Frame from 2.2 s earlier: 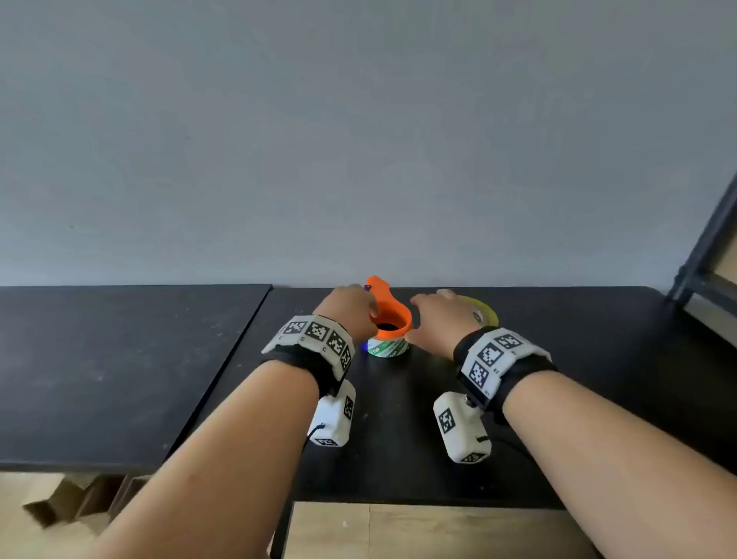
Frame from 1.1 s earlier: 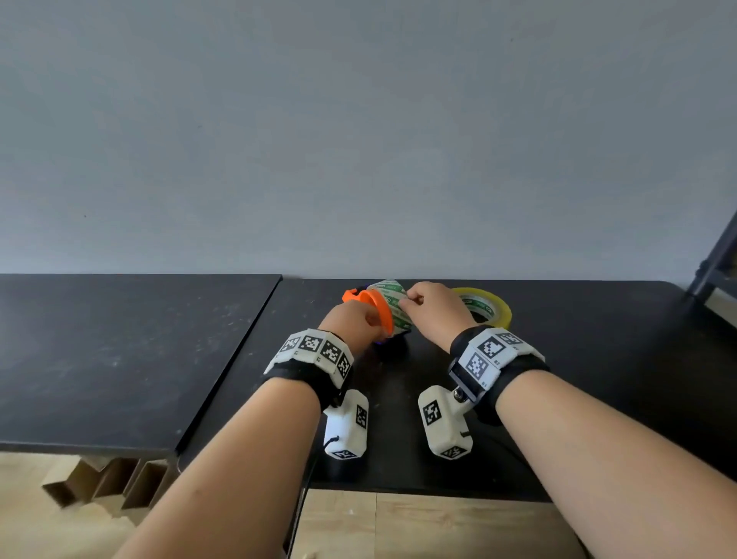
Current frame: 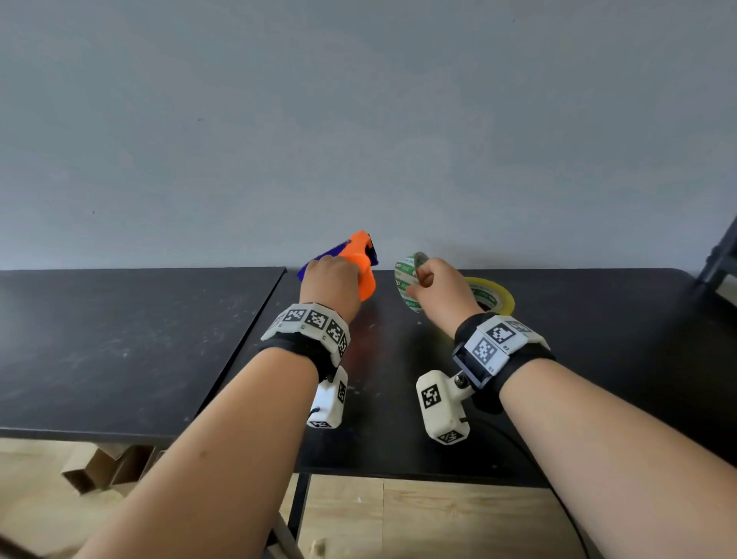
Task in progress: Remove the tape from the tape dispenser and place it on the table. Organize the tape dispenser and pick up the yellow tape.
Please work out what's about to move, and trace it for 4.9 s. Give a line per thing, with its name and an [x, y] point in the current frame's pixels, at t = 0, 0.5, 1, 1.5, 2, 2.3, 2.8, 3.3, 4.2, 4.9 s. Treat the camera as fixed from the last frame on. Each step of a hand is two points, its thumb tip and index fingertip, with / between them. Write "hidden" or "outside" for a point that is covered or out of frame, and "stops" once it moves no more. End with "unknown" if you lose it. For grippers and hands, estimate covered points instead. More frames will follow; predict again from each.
orange and purple tape dispenser: [356, 260] [373, 286] [359, 297] [359, 297] [359, 279] [375, 277] [383, 291] [359, 294] [373, 293] [358, 302]
green and white used tape roll: [410, 280] [412, 277] [531, 288] [539, 311] [564, 310] stops
left hand: [353, 277]/[366, 271] [369, 300]/[375, 296] [468, 295]/[474, 284] [466, 297]/[469, 288] [375, 302]/[381, 286] [364, 290]/[373, 289] [342, 281]/[340, 283] [320, 288]/[322, 282] [356, 295]/[343, 281] [324, 292]/[317, 307]
right hand: [410, 283]/[417, 273] [428, 289]/[419, 274] [555, 298]/[542, 283] [561, 305]/[549, 295] [472, 287]/[455, 283] [440, 295]/[432, 289] [396, 300]/[409, 311] [371, 312]/[378, 316] [365, 323]/[378, 321] [389, 308]/[391, 282]

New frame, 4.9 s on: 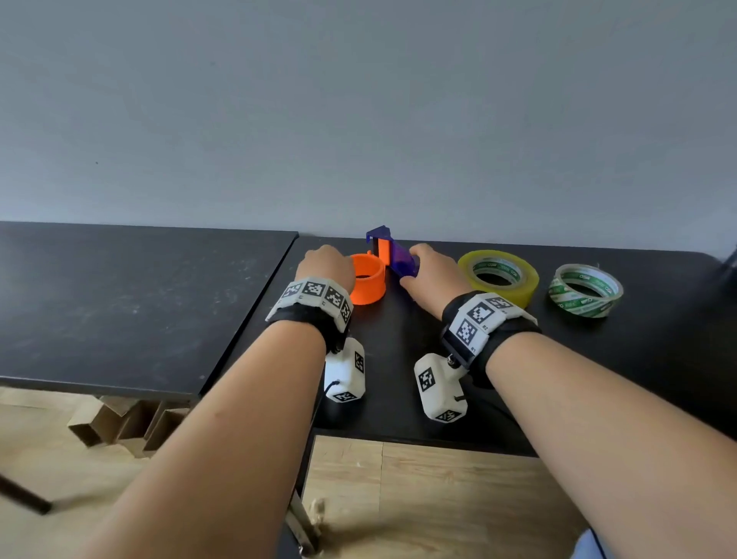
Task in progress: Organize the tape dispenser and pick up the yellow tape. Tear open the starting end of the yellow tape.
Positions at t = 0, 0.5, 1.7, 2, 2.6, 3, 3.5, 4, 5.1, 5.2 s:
yellow tape roll: [499, 278] [488, 280] [483, 265] [482, 269] [480, 263] [491, 250] [499, 240] [498, 237] [500, 242] [501, 243]
left hand: [343, 257]/[334, 272] [437, 251]/[446, 236] [468, 239]/[475, 264] [483, 243]/[481, 260] [479, 229]/[478, 255] [492, 247]/[492, 244] [494, 227]/[487, 216] [494, 229]/[484, 213] [500, 238]/[491, 216] [504, 243]/[491, 215]
right hand: [410, 276]/[412, 250] [511, 276]/[498, 257] [490, 283]/[485, 262] [497, 251]/[484, 259] [497, 264]/[483, 259] [511, 250]/[495, 250] [507, 239]/[490, 232] [506, 244]/[487, 228] [511, 237]/[501, 248] [513, 239]/[504, 249]

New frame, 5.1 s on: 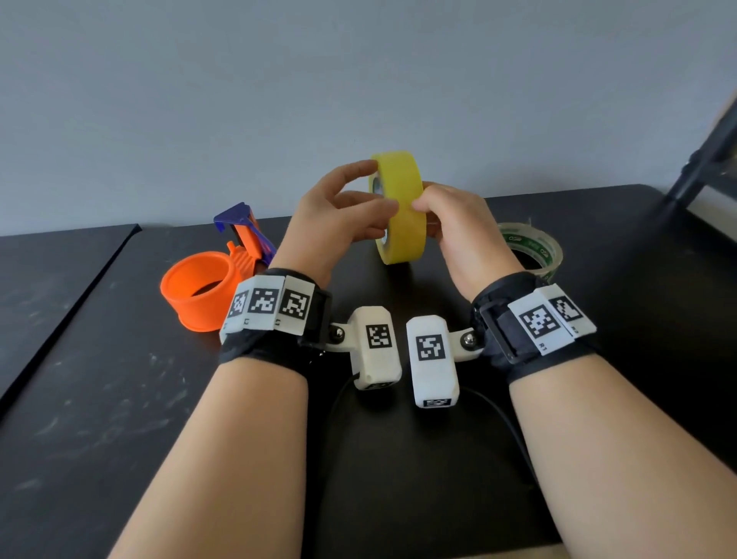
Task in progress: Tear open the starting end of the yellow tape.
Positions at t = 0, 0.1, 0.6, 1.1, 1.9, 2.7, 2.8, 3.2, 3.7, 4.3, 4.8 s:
left hand: [393, 203]/[380, 170] [399, 210]/[380, 169] [375, 181]/[361, 163] [396, 204]/[373, 165] [395, 207]/[377, 167] [391, 194]/[375, 167] [393, 200]/[376, 167] [381, 189]/[367, 166] [387, 191]/[371, 166] stops
right hand: [407, 201]/[402, 215] [410, 202]/[407, 216] [402, 215]/[379, 208] [406, 203]/[405, 214] [406, 203]/[389, 203] [409, 212]/[382, 201] [408, 207]/[386, 195] [409, 221]/[379, 186] [413, 207]/[394, 186] [413, 212]/[392, 193] [417, 215]/[389, 192]

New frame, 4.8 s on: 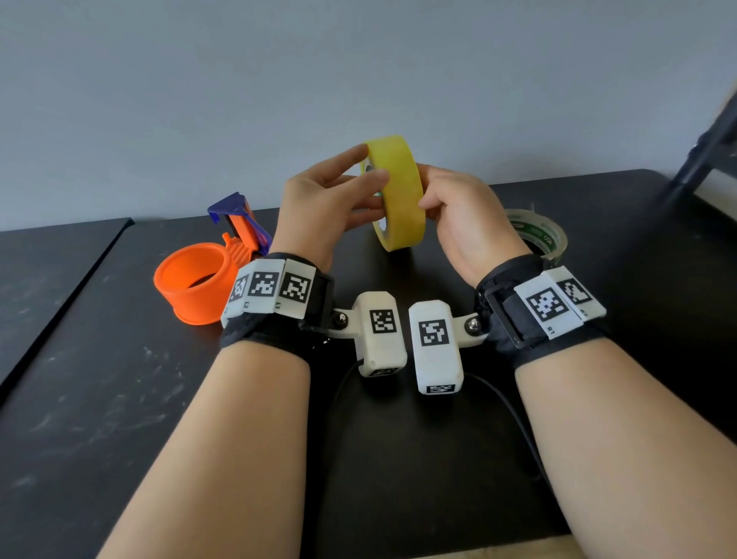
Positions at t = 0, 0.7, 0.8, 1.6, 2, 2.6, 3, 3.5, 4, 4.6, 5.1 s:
yellow tape roll: [394, 192] [391, 189] [393, 186] [385, 187] [388, 190] [388, 190] [389, 189] [389, 188] [380, 184] [389, 198] [392, 228]
left hand: [386, 177]/[367, 153] [374, 165]/[369, 162] [379, 167]/[378, 166] [366, 161]/[362, 163] [385, 172]/[366, 162] [384, 171]/[365, 162] [382, 170]/[363, 162] [380, 170]/[363, 163] [362, 158]/[358, 156] [355, 176]/[371, 153] [347, 189]/[348, 201]
right hand: [417, 203]/[388, 179] [407, 202]/[380, 186] [405, 190]/[384, 178] [401, 197]/[379, 187] [412, 193]/[389, 177] [411, 202]/[384, 179] [408, 210]/[379, 177] [406, 215]/[379, 175] [402, 222]/[381, 183] [388, 219]/[379, 180] [381, 243]/[377, 196]

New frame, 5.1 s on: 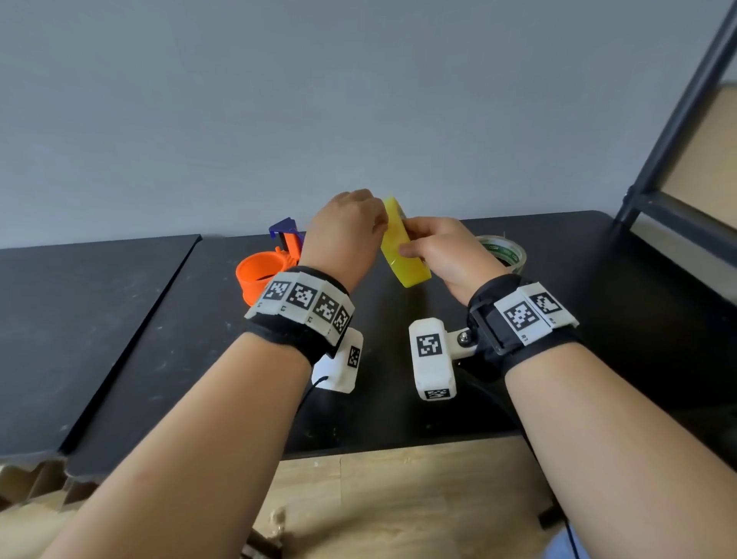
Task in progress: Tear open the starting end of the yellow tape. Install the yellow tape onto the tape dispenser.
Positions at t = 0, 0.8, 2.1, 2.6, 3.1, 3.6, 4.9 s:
orange and purple tape dispenser: [271, 263] [271, 263] [271, 263] [271, 263] [291, 266] [337, 272] [308, 266]
yellow tape roll: [403, 242] [395, 253] [402, 261] [387, 253] [370, 248] [400, 229] [316, 269]
left hand: [376, 216]/[375, 224] [356, 215]/[365, 218] [351, 194]/[353, 199] [285, 222]/[290, 216] [286, 278]/[279, 273] [337, 270]/[323, 273] [286, 252]/[272, 276]
right hand: [396, 251]/[393, 222] [388, 237]/[391, 232] [370, 251]/[396, 221] [373, 224]/[389, 204] [356, 220]/[371, 199] [388, 197]/[405, 174] [340, 250]/[338, 257]

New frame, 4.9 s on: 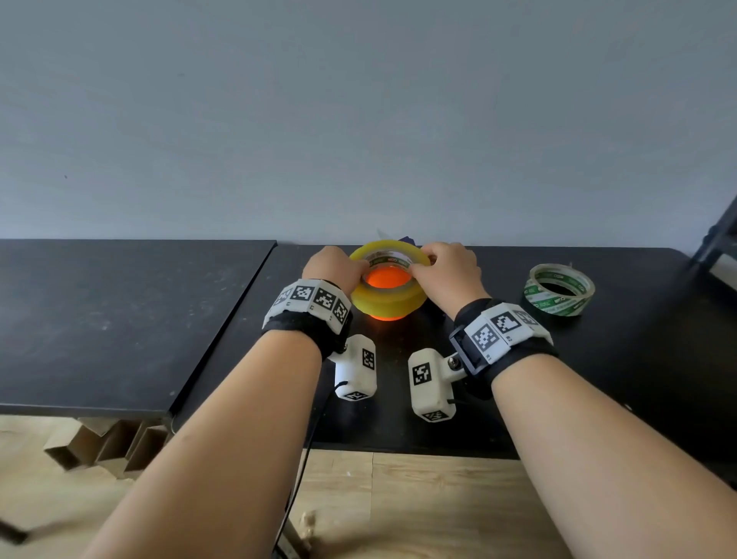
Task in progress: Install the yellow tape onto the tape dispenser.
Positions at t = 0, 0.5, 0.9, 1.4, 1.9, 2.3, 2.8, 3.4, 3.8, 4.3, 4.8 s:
orange and purple tape dispenser: [389, 277] [395, 275] [395, 274] [399, 277] [416, 267] [426, 266] [439, 268] [456, 260] [457, 256] stops
yellow tape roll: [389, 280] [391, 293] [390, 295] [394, 298] [402, 272] [409, 265] [422, 261] [440, 263] [441, 263] [447, 265] [450, 263]
left hand: [363, 263]/[351, 282] [371, 270]/[357, 291] [366, 264]/[354, 291] [370, 279]/[361, 301] [400, 254]/[379, 260] [416, 265]/[392, 235] [420, 278]/[416, 233] [440, 277]/[429, 243] [444, 282]/[432, 246] [446, 289]/[437, 255] [449, 282]/[434, 251]
right hand: [414, 265]/[410, 271] [412, 279]/[416, 262] [406, 277]/[420, 284] [408, 282]/[419, 283] [420, 284]/[439, 279] [459, 263]/[465, 251] [460, 237]/[459, 245] [473, 249]/[461, 258] [480, 250]/[479, 264] [491, 238]/[486, 245] [502, 234]/[489, 245]

